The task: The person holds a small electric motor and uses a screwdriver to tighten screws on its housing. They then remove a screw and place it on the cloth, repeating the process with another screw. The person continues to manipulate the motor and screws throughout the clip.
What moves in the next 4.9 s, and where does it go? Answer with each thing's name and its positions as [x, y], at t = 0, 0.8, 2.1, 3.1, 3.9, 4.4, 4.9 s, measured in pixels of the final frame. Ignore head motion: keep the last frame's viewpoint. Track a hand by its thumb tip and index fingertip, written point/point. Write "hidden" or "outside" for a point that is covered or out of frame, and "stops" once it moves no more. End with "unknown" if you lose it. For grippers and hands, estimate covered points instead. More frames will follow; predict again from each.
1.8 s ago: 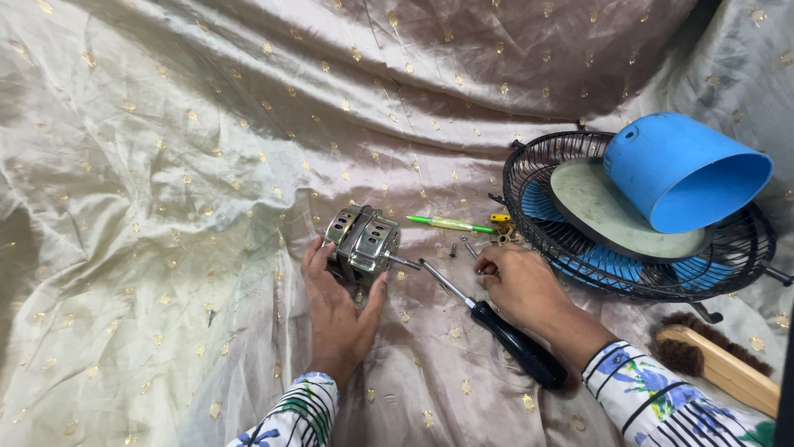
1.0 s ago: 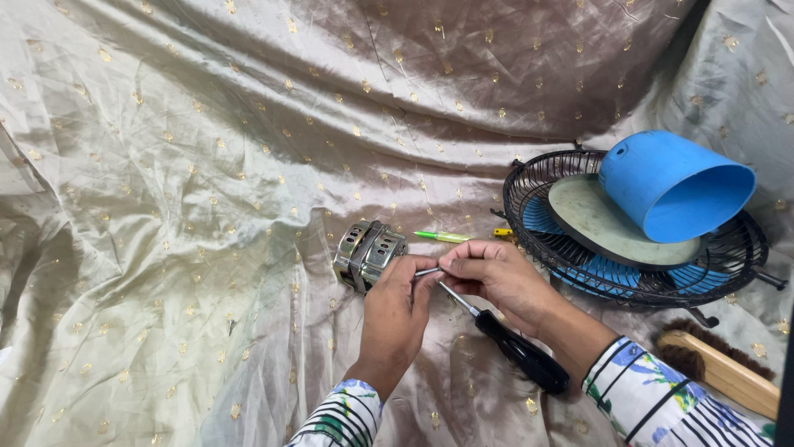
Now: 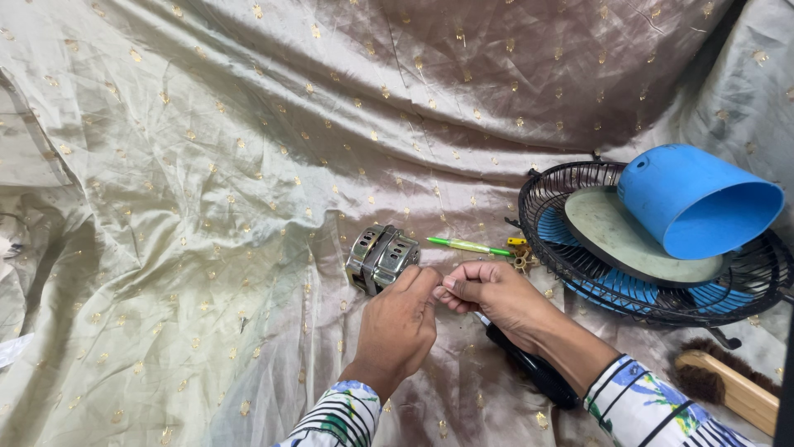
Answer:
small silver bolt: [439, 288] [444, 288] [437, 312] [431, 322] [429, 314] stops
left hand: [430, 302]/[435, 287] [435, 299]/[439, 285] [431, 306]/[429, 309] [427, 327]/[421, 321] [430, 321]/[428, 310] [428, 311]/[418, 321] [427, 308]/[421, 312]
right hand: [448, 284]/[442, 295] [452, 286]/[445, 295] [447, 308]/[438, 318] [443, 314]/[430, 327] [446, 312]/[435, 319] [437, 315]/[432, 325] [443, 306]/[437, 339]

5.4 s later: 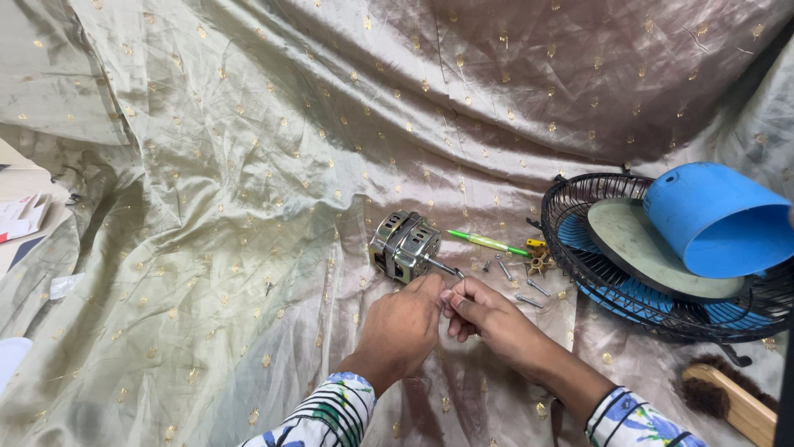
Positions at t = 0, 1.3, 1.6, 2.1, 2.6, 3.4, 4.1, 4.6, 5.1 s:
small silver bolt: [444, 299] [447, 311] [450, 316] [453, 318] [449, 317] [444, 327] [454, 333] [446, 331] [445, 330]
left hand: [436, 303]/[434, 298] [442, 305]/[431, 310] [436, 323]/[436, 317] [444, 313]/[436, 317] [437, 323]/[435, 317] [451, 330]/[445, 328] [447, 327]/[439, 335] [445, 332]/[440, 331] [449, 334]/[444, 323]
right hand: [451, 296]/[443, 305] [461, 300]/[457, 306] [456, 313]/[458, 332] [454, 325]/[455, 317] [461, 311]/[449, 322] [455, 334]/[458, 327] stops

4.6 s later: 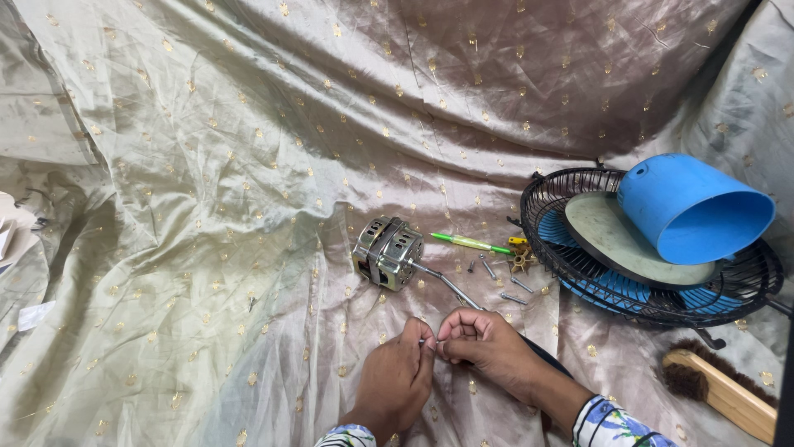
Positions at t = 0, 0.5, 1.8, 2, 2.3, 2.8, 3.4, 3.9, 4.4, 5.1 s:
right hand: [441, 348]/[440, 341] [443, 343]/[443, 341] [451, 326]/[443, 337] [449, 325]/[444, 340] [443, 332]/[438, 345] [443, 334]/[437, 340] [443, 338]/[439, 334] [448, 330]/[443, 335] [445, 344]/[443, 341] [449, 332]/[446, 337]

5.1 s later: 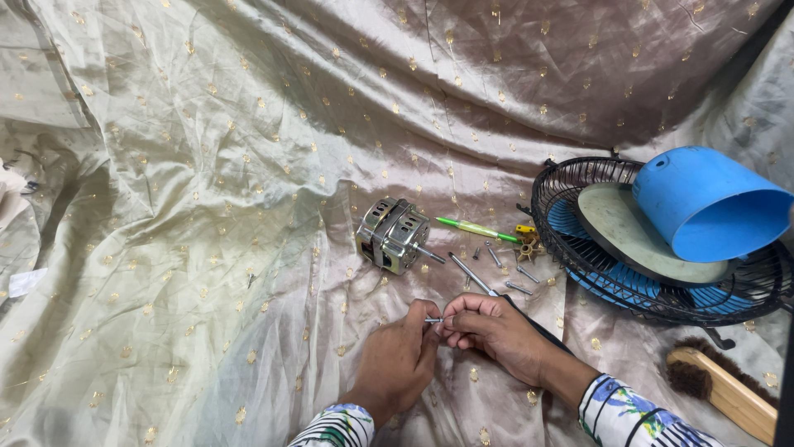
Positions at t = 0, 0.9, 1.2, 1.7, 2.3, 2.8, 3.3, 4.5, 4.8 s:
left hand: [436, 328]/[431, 314] [430, 335]/[429, 319] [437, 326]/[427, 333] [435, 328]/[430, 321] [438, 329]/[430, 313] [436, 325]/[427, 335] [436, 325]/[430, 322] stops

